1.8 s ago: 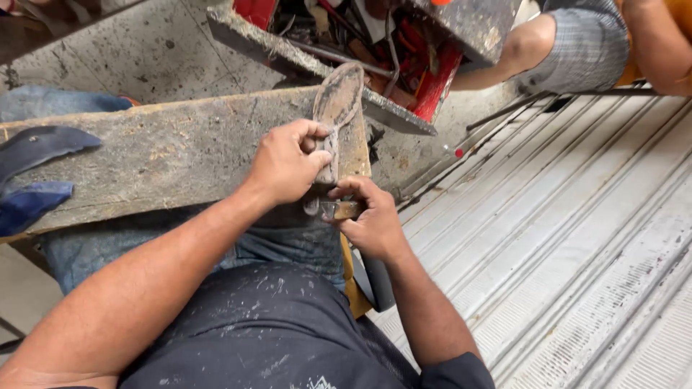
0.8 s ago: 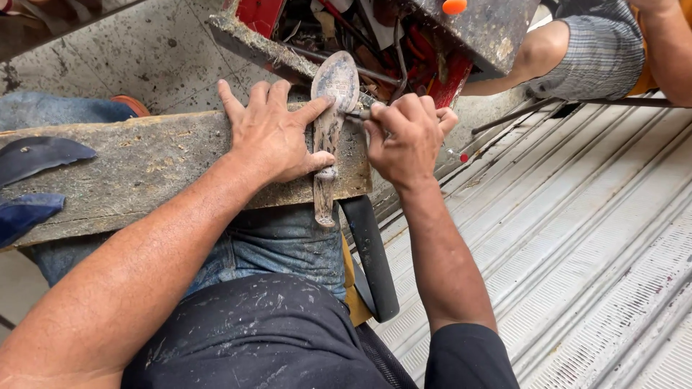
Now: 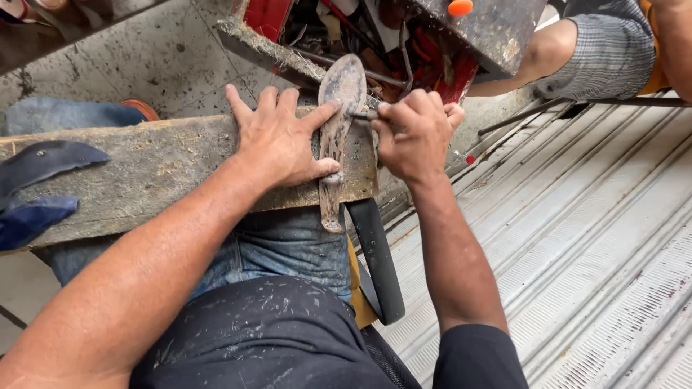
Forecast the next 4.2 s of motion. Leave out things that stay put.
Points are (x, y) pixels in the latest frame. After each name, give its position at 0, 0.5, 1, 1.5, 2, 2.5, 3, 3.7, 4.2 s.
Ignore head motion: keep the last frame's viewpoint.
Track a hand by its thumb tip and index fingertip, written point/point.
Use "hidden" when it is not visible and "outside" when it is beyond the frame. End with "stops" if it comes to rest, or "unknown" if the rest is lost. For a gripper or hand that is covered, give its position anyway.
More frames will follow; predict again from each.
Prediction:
worn brown shoe sole: (335, 136) (333, 136) (332, 138) (333, 138) (333, 139) (331, 141) (336, 149) (335, 144) (323, 104)
short cobbler's knife: (373, 116) (358, 142) (355, 142) (356, 162) (352, 168) (343, 179) (380, 190) (373, 140) (381, 131)
left hand: (337, 164)/(330, 109) (336, 167)/(327, 113) (339, 176)/(333, 107) (337, 184)/(333, 110) (330, 193)/(336, 110) (330, 204)/(333, 111) (360, 220)/(335, 125) (344, 213)/(346, 178) (330, 150)/(327, 141)
right hand: (373, 117)/(384, 115) (359, 144)/(368, 139) (368, 137)/(374, 147) (364, 151)/(371, 160) (366, 166)/(363, 168) (347, 177)/(356, 182) (386, 199)/(387, 187) (367, 144)/(377, 131) (375, 135)/(386, 126)

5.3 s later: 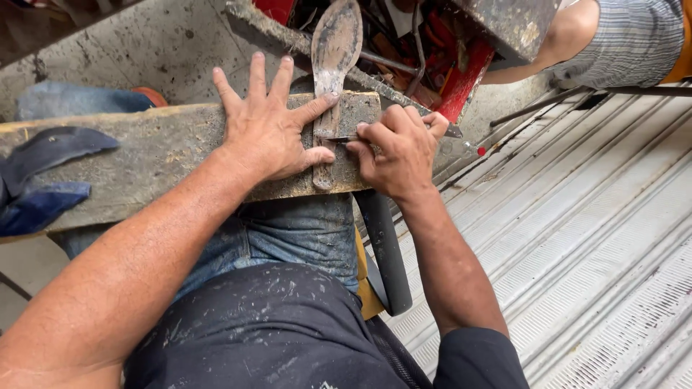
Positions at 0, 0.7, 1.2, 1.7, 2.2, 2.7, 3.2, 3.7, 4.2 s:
short cobbler's knife: (353, 138) (352, 126) (347, 153) (339, 163) (348, 145) (351, 132) (353, 152) (346, 141) (347, 162)
left hand: (338, 158)/(332, 99) (337, 159)/(332, 94) (333, 177)/(330, 94) (329, 189)/(331, 98) (329, 185)/(333, 98) (338, 176)/(331, 113) stops
right hand: (349, 136)/(365, 137) (349, 126)/(361, 123) (342, 148)/(359, 149) (331, 157)/(353, 160) (350, 149)/(360, 146) (345, 133)/(364, 132) (348, 146)/(367, 150) (351, 131)/(369, 142) (342, 160)/(358, 155)

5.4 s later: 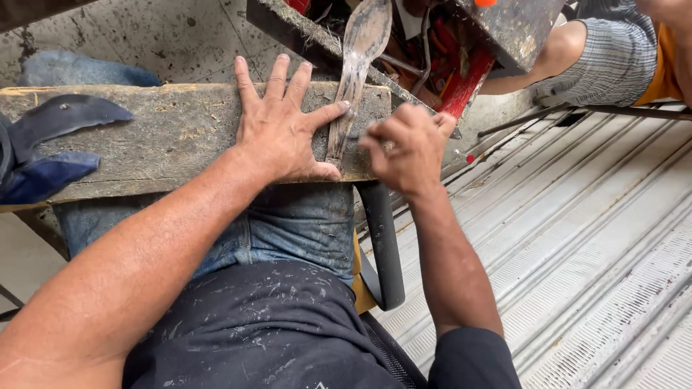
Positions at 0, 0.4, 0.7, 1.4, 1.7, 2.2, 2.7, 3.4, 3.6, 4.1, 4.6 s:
worn brown shoe sole: (355, 73) (354, 78) (356, 75) (378, 94) (379, 92) (363, 91) (366, 88) (366, 74) stops
short cobbler's knife: (362, 138) (362, 144) (368, 148) (415, 167) (394, 178) (436, 169) (440, 158) (413, 142) (400, 131) (393, 151) (389, 154)
left hand: (344, 176)/(345, 104) (343, 179)/(345, 107) (345, 180)/(345, 108) (410, 210)/(386, 132) (376, 178)/(385, 172) (356, 170)/(357, 165) (383, 156)/(356, 159) (373, 161)/(370, 108) (374, 162)/(369, 105) (367, 167)/(369, 107) (366, 173)/(371, 105)
right hand: (359, 132)/(373, 137) (357, 145)/(368, 143) (368, 147)/(379, 150) (418, 177)/(418, 165) (395, 188)/(398, 172) (421, 175)/(429, 156) (431, 164)/(443, 144) (405, 145)/(419, 141) (392, 135)/(408, 128) (389, 144)/(402, 150) (387, 147)/(402, 155)

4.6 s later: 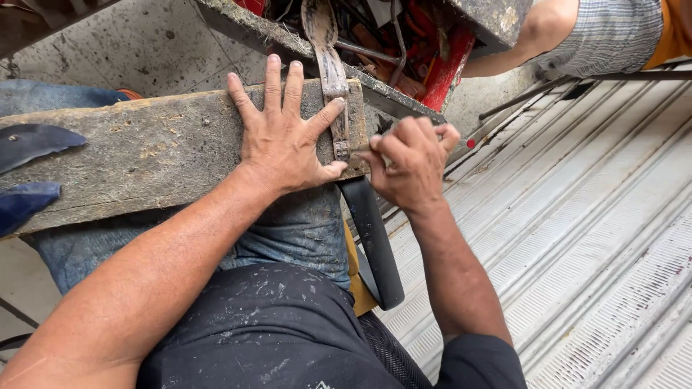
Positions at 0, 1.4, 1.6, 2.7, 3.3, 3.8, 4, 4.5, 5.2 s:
worn brown shoe sole: (331, 71) (331, 71) (332, 76) (351, 59) (247, 233) (245, 219) (287, 190) stops
short cobbler's knife: (364, 150) (363, 156) (365, 148) (426, 167) (397, 151) (397, 156) (383, 163) (336, 121) (343, 108)
left hand: (344, 172)/(342, 101) (342, 168)/(339, 99) (345, 170)/(338, 104) (350, 120)/(354, 123) (367, 147)/(371, 104) (320, 151)/(313, 131) (329, 130)/(311, 128) (318, 141)/(299, 100) (313, 137)/(299, 122)
right hand: (361, 143)/(378, 150) (360, 154)/(375, 156) (361, 153)/(377, 157) (415, 171)/(433, 165) (400, 153)/(407, 144) (402, 162)/(408, 154) (376, 167)/(390, 160) (333, 123)/(348, 123) (341, 105)/(355, 106)

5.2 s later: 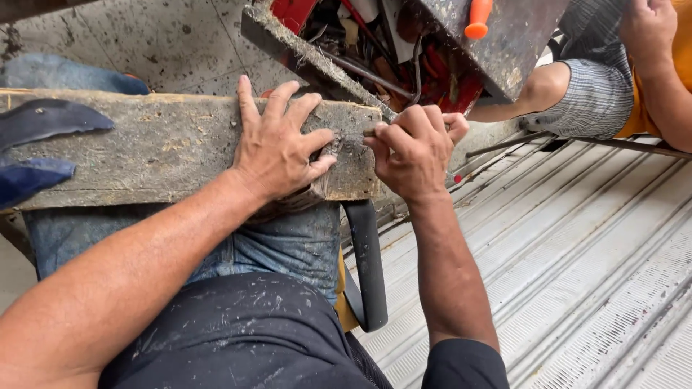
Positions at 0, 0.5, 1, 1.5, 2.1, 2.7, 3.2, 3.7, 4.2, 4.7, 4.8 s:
worn brown shoe sole: (299, 200) (299, 202) (300, 201) (297, 201) (297, 201) (292, 203) (288, 204) (288, 203) (341, 205) (348, 195) (347, 195)
short cobbler's knife: (370, 134) (362, 136) (364, 144) (356, 155) (359, 157) (356, 157) (352, 161) (345, 193) (416, 179) (406, 147) (398, 137)
left hand: (334, 155)/(322, 139) (333, 158)/(323, 141) (331, 158)/(323, 139) (332, 160)/(323, 138) (330, 174)/(324, 138) (329, 181)/(326, 139) (321, 185)/(326, 138) (318, 193)/(329, 141) (380, 151)/(388, 146) (373, 159)/(379, 119) (372, 160)/(379, 119)
right hand: (368, 131)/(381, 134) (358, 130)/(378, 134) (363, 135)/(378, 144) (369, 150)/(373, 157) (361, 154)/(375, 162) (356, 154)/(374, 161) (355, 155)/(372, 164) (343, 190)/(359, 197) (420, 181)/(426, 177) (405, 149)/(414, 149) (398, 141)/(408, 137)

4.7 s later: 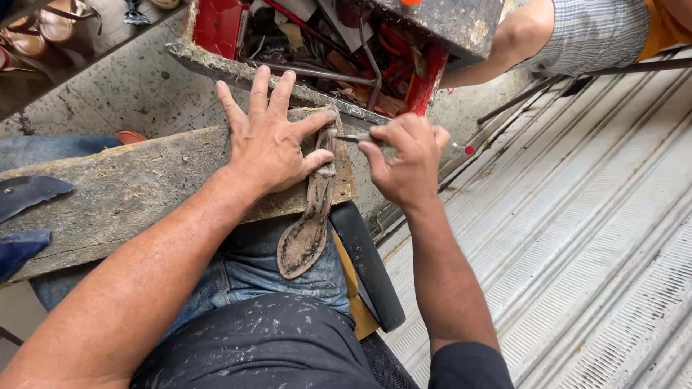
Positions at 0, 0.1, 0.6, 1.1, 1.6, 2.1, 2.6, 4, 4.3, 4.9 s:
worn brown shoe sole: (317, 201) (316, 201) (312, 205) (310, 208) (307, 208) (306, 209) (306, 208) (306, 212) (305, 214) (297, 221)
short cobbler's knife: (362, 138) (352, 130) (349, 145) (344, 138) (338, 174) (343, 139) (346, 134) (338, 167) (367, 181) (306, 199)
left hand: (334, 159)/(332, 115) (333, 160)/(331, 116) (328, 165)/(327, 119) (330, 174)/(327, 117) (329, 189)/(326, 118) (326, 190)/(326, 117) (326, 189)/(326, 118) (321, 209)/(325, 119) (310, 217)/(323, 117) (226, 135)/(228, 145)
right hand: (362, 141)/(372, 138) (354, 134)/(362, 128) (346, 145)/(359, 149) (348, 136)/(365, 146) (349, 162)/(357, 174) (354, 134)/(365, 147) (351, 128)/(364, 140) (340, 168)/(351, 172) (366, 184)/(372, 180) (310, 211)/(315, 192)

